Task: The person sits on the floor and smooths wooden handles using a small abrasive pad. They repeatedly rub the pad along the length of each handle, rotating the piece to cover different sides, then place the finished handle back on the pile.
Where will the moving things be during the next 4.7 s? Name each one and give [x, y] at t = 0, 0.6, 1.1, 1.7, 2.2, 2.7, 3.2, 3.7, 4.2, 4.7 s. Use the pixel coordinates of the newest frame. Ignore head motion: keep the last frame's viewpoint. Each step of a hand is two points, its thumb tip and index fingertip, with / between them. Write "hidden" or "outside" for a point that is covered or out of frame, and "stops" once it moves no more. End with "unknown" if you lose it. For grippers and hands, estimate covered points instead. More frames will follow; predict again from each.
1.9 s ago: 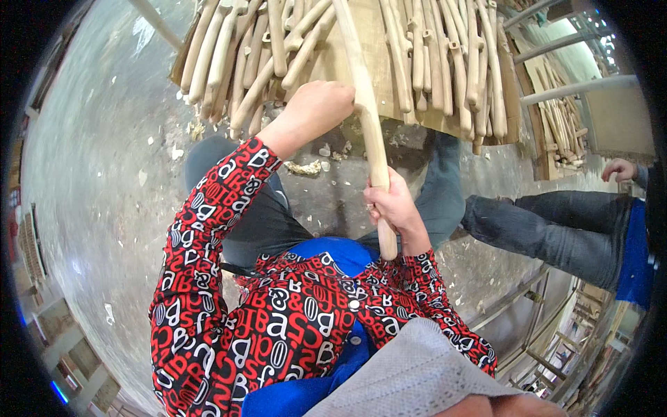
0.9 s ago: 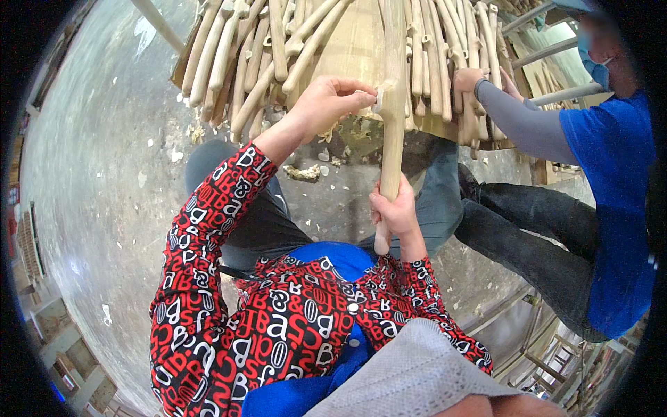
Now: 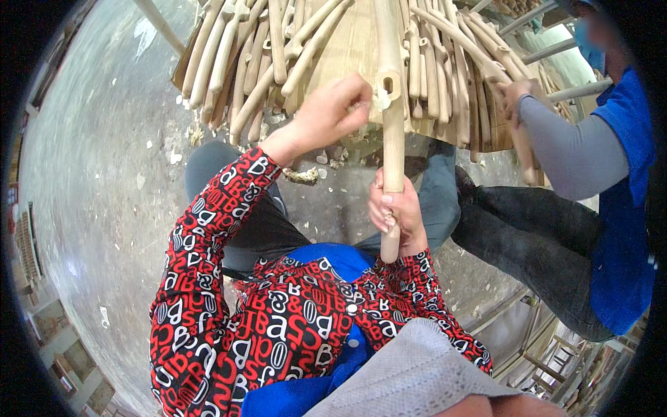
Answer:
wooden handle: [392, 99] [395, 91] [405, 92] [456, 64] [432, 57] [467, 70] stops
crumpled wad of tape: hidden [369, 91] [326, 55] [296, 65] [301, 76] [317, 75] [339, 83] [362, 92] hidden hidden
left hand: [368, 104]/[365, 98] [386, 98]/[372, 99] [337, 54]/[336, 56] [296, 44]/[295, 48] [305, 40]/[302, 46] [320, 55]/[333, 54] [396, 120]/[396, 113] [374, 98]/[376, 82] [334, 55]/[332, 49] [364, 122]/[363, 112]
right hand: [384, 196]/[380, 183] [371, 185]/[380, 173] [408, 204]/[393, 191] [452, 103]/[452, 104] [427, 95]/[435, 92] [488, 65]/[462, 62] [430, 100]/[415, 72] [458, 93]/[403, 73] [423, 30]/[382, 32] [362, 67]/[346, 68]

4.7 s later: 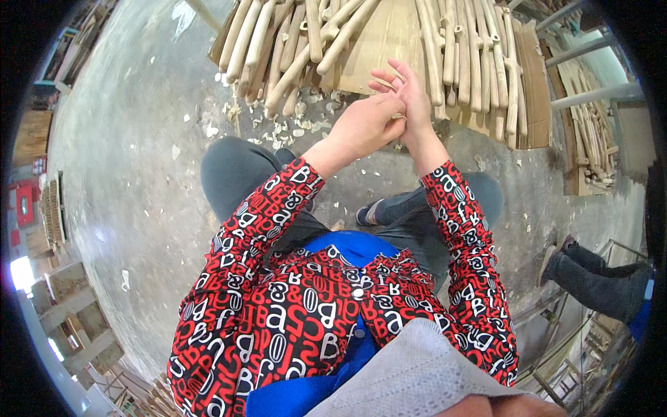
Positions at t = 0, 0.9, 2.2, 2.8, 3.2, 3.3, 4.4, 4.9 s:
wooden handle: [314, 21] [314, 21] [314, 21] [314, 21] [314, 21] [314, 21] outside [412, 67]
crumpled wad of tape: hidden [374, 118] [362, 112] [370, 96] [374, 87] [380, 103] [323, 94] [339, 61]
left hand: [402, 123]/[401, 112] [389, 92]/[395, 98] [380, 92]/[386, 93] [351, 69]/[358, 54] [370, 88]/[375, 68] [364, 87]/[370, 72] [308, 67]/[324, 70] [370, 50]/[364, 45]
right hand: [403, 64]/[388, 62] [394, 81]/[377, 68] [382, 102]/[387, 100] [358, 70]/[361, 47] [384, 54]/[403, 35] [377, 53]/[396, 32] [320, 16]/[320, 16] [406, 108]/[392, 92]

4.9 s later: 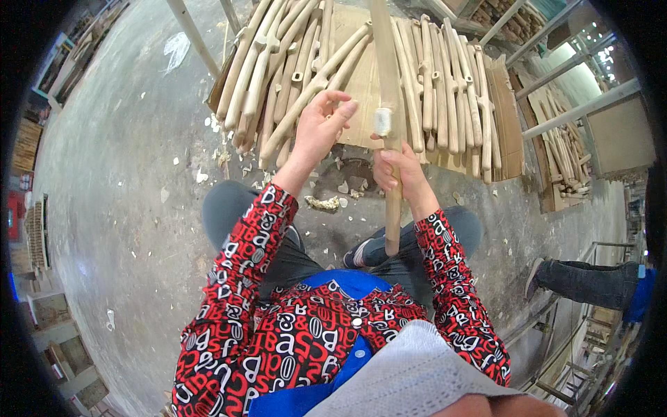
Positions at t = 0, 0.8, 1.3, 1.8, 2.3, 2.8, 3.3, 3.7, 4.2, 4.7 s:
wooden handle: [390, 117] [391, 123] [369, 127] [382, 144] [392, 146] [410, 134] [400, 132] [393, 136] stops
crumpled wad of tape: [331, 115] hidden hidden hidden [362, 133] [375, 143] hidden hidden hidden hidden
left hand: [356, 105]/[351, 99] [373, 118]/[369, 114] [352, 128]/[350, 124] [350, 126]/[355, 123] [388, 136]/[388, 129] [393, 139]/[393, 144] [394, 137]/[386, 130] [383, 123]/[381, 122] [380, 138]/[380, 132] [376, 133]/[370, 129]
right hand: [386, 151]/[374, 138] [379, 153]/[388, 135] [369, 157]/[378, 136] [379, 173]/[369, 159] [406, 176]/[385, 169] [418, 157]/[405, 151] [385, 158]/[387, 149] [391, 165]/[381, 155] [382, 162]/[382, 152] [383, 163]/[382, 151]

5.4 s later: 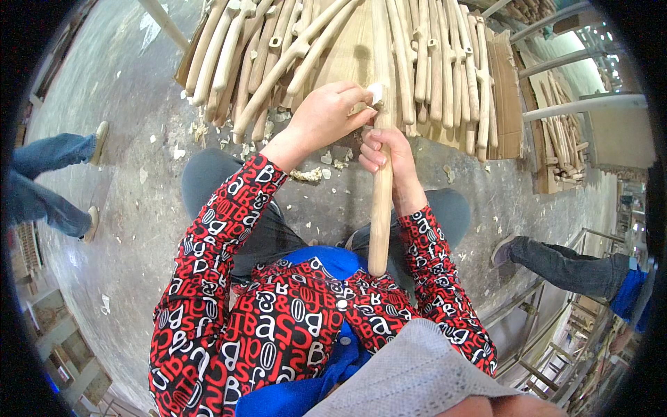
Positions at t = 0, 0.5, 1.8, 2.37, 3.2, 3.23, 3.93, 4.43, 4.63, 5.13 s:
left hand: [371, 108]/[367, 99] [361, 105]/[365, 97] [360, 117]/[369, 108] [365, 115]/[367, 109] [363, 117]/[356, 115] [363, 116]/[356, 114] [354, 84]/[354, 74] [368, 111]/[362, 108] [368, 108]/[363, 106] [356, 80]/[351, 77]
right hand: [376, 128]/[369, 124] [380, 130]/[372, 124] [369, 133]/[368, 133] [369, 135]/[375, 142] [366, 129]/[365, 130] [365, 128]/[364, 129] [393, 127]/[379, 121] [375, 124]/[375, 132] [371, 123]/[371, 124] [383, 129]/[373, 121]

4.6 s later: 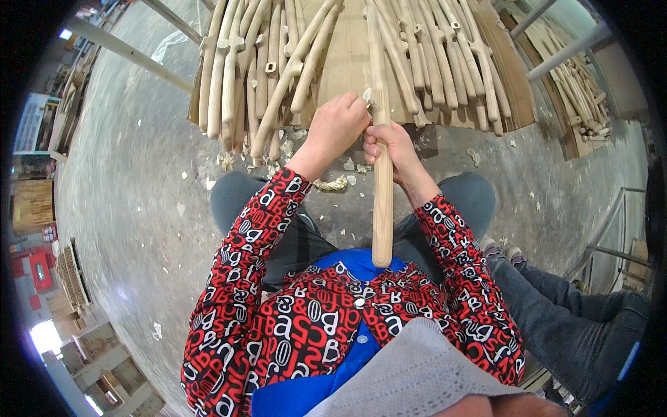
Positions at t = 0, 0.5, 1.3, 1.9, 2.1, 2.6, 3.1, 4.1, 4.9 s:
wooden handle: [381, 109] [371, 111] [335, 126] [355, 113] [359, 112] [365, 111] [363, 111] [370, 96] [350, 134]
left hand: [364, 113]/[359, 112] [345, 91]/[340, 89] [321, 71]/[322, 66] [355, 115]/[359, 105] [358, 119]/[360, 110] [355, 122]/[353, 118] [356, 112]/[351, 109] [363, 110]/[360, 113] [380, 112]/[388, 119]
right hand: [370, 126]/[371, 127] [380, 130]/[370, 125] [393, 144]/[373, 149] [375, 141]/[368, 137] [372, 139]/[371, 135] [369, 140]/[373, 137] [371, 139]/[374, 136] [394, 131]/[385, 121] [386, 152]/[382, 126]

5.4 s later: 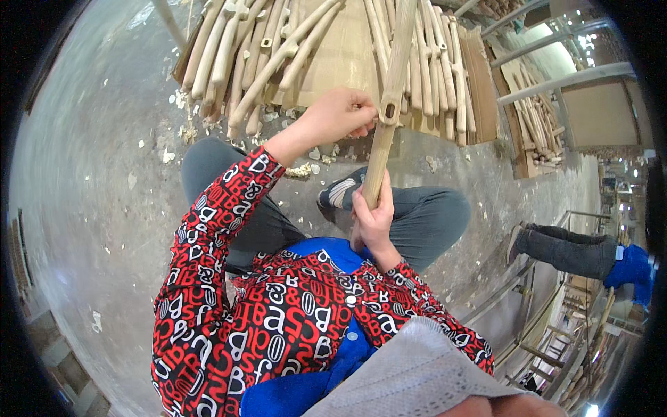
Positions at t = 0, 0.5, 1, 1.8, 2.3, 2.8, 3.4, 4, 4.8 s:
wooden handle: [390, 111] [395, 111] [381, 113] [353, 97] [433, 65] [433, 51] stops
wooden handle: [285, 52] [285, 52] [285, 52] [285, 52] [285, 52] [285, 52] [368, 62] [354, 105] [372, 78]
wooden handle: [307, 46] [307, 46] [307, 46] [307, 46] [307, 46] [307, 46] [293, 51] [422, 37] [428, 49]
left hand: [377, 115]/[374, 121] [376, 112]/[375, 122] [364, 118]/[363, 125] [360, 117]/[367, 107] [341, 113]/[333, 115] [278, 70]/[280, 79] [284, 93]/[275, 92] [413, 61]/[402, 53] [350, 89]/[343, 81]
right hand: [357, 198]/[380, 169] [374, 188]/[401, 163] [368, 187]/[392, 162] [363, 184]/[354, 156] [423, 114]/[430, 100] [297, 67]/[314, 61] [364, 108]/[358, 106] [339, 153]/[339, 151] [359, 156]/[370, 141]

